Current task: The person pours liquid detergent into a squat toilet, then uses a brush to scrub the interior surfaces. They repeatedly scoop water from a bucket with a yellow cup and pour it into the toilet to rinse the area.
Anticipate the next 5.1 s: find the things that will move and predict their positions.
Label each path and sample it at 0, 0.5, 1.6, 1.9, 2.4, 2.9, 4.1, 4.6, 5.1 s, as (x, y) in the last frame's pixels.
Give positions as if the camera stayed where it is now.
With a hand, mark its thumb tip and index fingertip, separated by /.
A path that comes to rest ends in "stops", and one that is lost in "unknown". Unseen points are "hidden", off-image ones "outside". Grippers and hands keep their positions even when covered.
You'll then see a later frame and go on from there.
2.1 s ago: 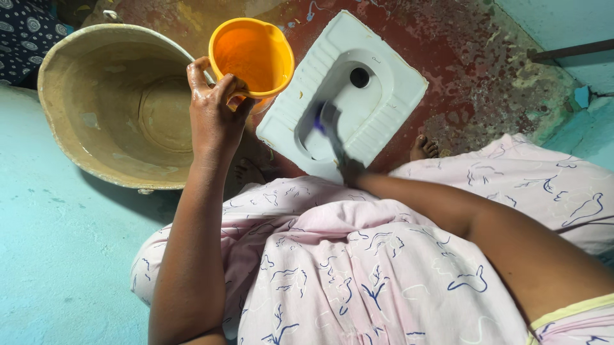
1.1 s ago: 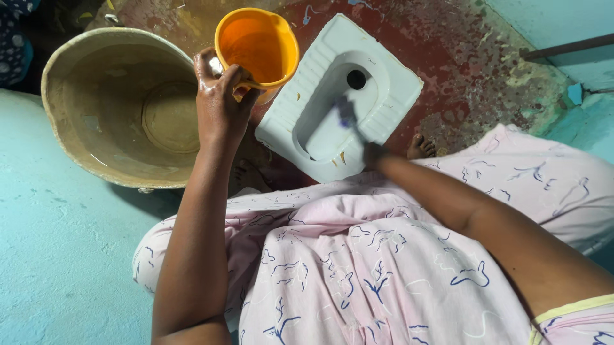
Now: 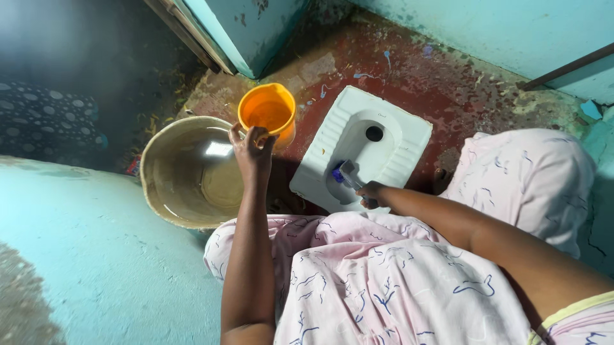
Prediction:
yellow plastic mug: (268, 112) (280, 87) (271, 97) (269, 100) (268, 103) (265, 108) (265, 111) (265, 114) (261, 116)
grey toilet brush with purple bristles: (354, 184) (374, 144) (388, 143) (364, 182) (352, 169) (380, 180) (376, 133) (372, 131) (399, 110)
left hand: (274, 137)/(264, 131) (288, 120)/(278, 115) (280, 125)/(270, 119) (277, 128)/(268, 121) (277, 131)/(267, 125) (274, 132)/(266, 129) (275, 137)/(265, 132) (274, 142)/(264, 135) (273, 143)/(263, 138)
right hand: (352, 192)/(357, 195) (373, 150)/(367, 151) (397, 167)/(395, 154) (364, 210)/(362, 207) (356, 203)/(357, 198) (390, 205)/(394, 199) (393, 171)/(397, 158) (391, 165)/(394, 148) (427, 138)/(427, 124)

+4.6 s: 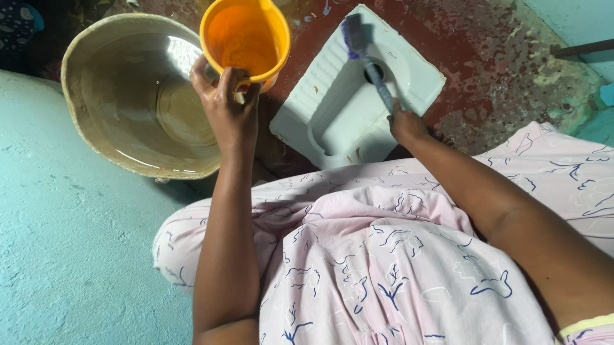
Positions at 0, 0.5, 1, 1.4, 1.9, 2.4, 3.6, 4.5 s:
grey toilet brush with purple bristles: (374, 74) (410, 52) (386, 46) (465, 86) (470, 110) (401, 130) (381, 124) (357, 131)
right hand: (388, 119)/(395, 99) (435, 93)/(438, 74) (417, 78)/(420, 57) (514, 106)/(508, 84) (527, 98)/(530, 82) (444, 112)/(439, 101) (434, 115)/(435, 107) (399, 131)/(403, 127)

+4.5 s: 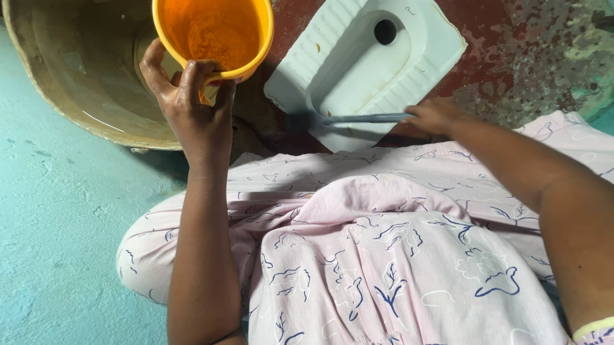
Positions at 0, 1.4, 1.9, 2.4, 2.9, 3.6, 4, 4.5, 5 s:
yellow plastic mug: (213, 29) (217, 42) (220, 37) (226, 40) (230, 33) (232, 34) (238, 33) (241, 31) (247, 33)
grey toilet brush with purple bristles: (355, 119) (401, 40) (365, 104) (376, 67) (339, 138) (360, 116) (370, 68) (410, 74) (396, 88)
left hand: (234, 81)/(218, 76) (235, 85)/(220, 82) (237, 83)/(221, 77) (240, 84)/(223, 76) (245, 79)/(229, 71) (248, 81)/(233, 75) (250, 86)/(235, 74) (253, 83)/(240, 73) (258, 84)/(243, 73)
right hand: (401, 122)/(405, 116) (402, 75)/(410, 81) (372, 127)/(377, 141) (369, 80)/(366, 93) (354, 167)/(362, 170) (364, 136)/(371, 139) (365, 75)/(365, 88) (412, 108)/(423, 103) (400, 122)/(408, 114)

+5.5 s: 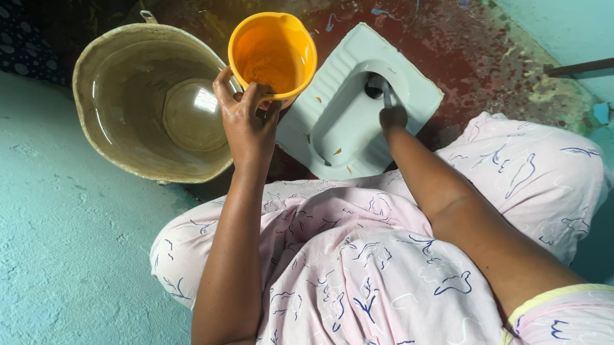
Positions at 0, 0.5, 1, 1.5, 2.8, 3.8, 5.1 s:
yellow plastic mug: (272, 58) (268, 53) (269, 52) (270, 54) (226, 64) (242, 6) (246, 2)
grey toilet brush with purple bristles: (387, 98) (391, 100) (381, 98) (384, 102) (364, 106) (319, 86) (369, 64)
left hand: (277, 102)/(266, 90) (275, 97)/(264, 85) (275, 96)/(264, 85) (277, 96)/(265, 86) (243, 93)/(225, 88) (254, 39)/(234, 28) (259, 35)/(241, 22)
right hand: (386, 111)/(386, 110) (398, 119)/(398, 121) (387, 117)/(391, 113) (388, 111)/(387, 115) (392, 130)/(386, 131) (350, 123)/(350, 112) (376, 112)/(384, 88)

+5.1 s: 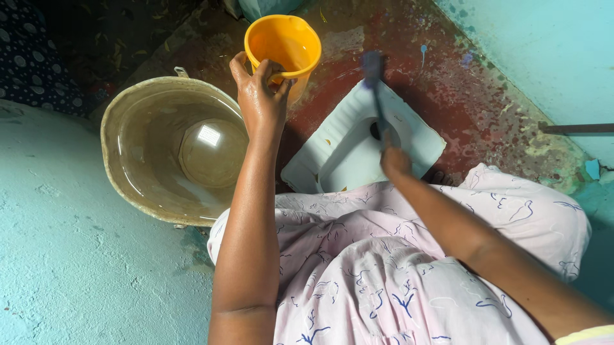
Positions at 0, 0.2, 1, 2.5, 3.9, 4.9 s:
yellow plastic mug: (283, 53) (284, 54) (287, 57) (288, 75) (270, 65) (269, 60)
grey toilet brush with purple bristles: (379, 105) (395, 101) (441, 93) (389, 79) (366, 64) (327, 93)
left hand: (291, 79)/(277, 68) (292, 80)/(276, 70) (294, 83)/(280, 71) (295, 94)/(283, 78) (280, 89)/(262, 78) (277, 87)/(260, 76)
right hand: (385, 148)/(393, 126) (405, 145)/(411, 125) (434, 130)/(447, 115) (395, 113)/(402, 94) (367, 101)/(370, 92) (353, 120)/(353, 118)

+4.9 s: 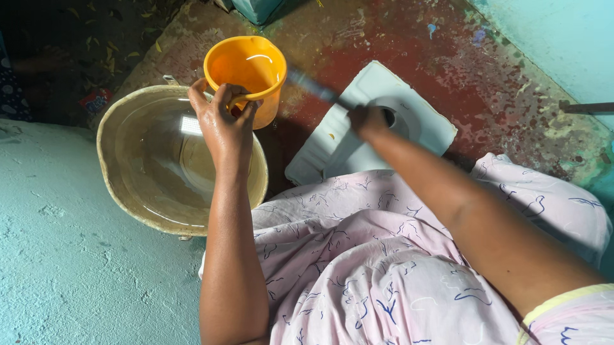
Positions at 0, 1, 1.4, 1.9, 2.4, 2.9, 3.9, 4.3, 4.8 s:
yellow plastic mug: (246, 77) (251, 83) (260, 86) (259, 81) (261, 80) (266, 84) (270, 96) (229, 61) (224, 78)
grey toilet brush with purple bristles: (321, 92) (424, 71) (414, 87) (390, 94) (369, 94) (459, 84) (331, 134) (358, 93) (324, 95)
left hand: (257, 103)/(238, 94) (260, 108)/(243, 97) (269, 107)/(251, 97) (269, 104)/(252, 93) (270, 103)/(254, 92) (274, 106)/(256, 95) (281, 106)/(272, 90) (248, 85)/(230, 80) (236, 101)/(218, 92)
right hand: (351, 117)/(351, 114) (417, 107)/(427, 96) (418, 131)/(427, 112) (410, 134)/(411, 115) (382, 134)/(386, 117) (443, 111)/(448, 113) (358, 161)/(351, 140) (383, 128)/(386, 108) (360, 115)/(360, 103)

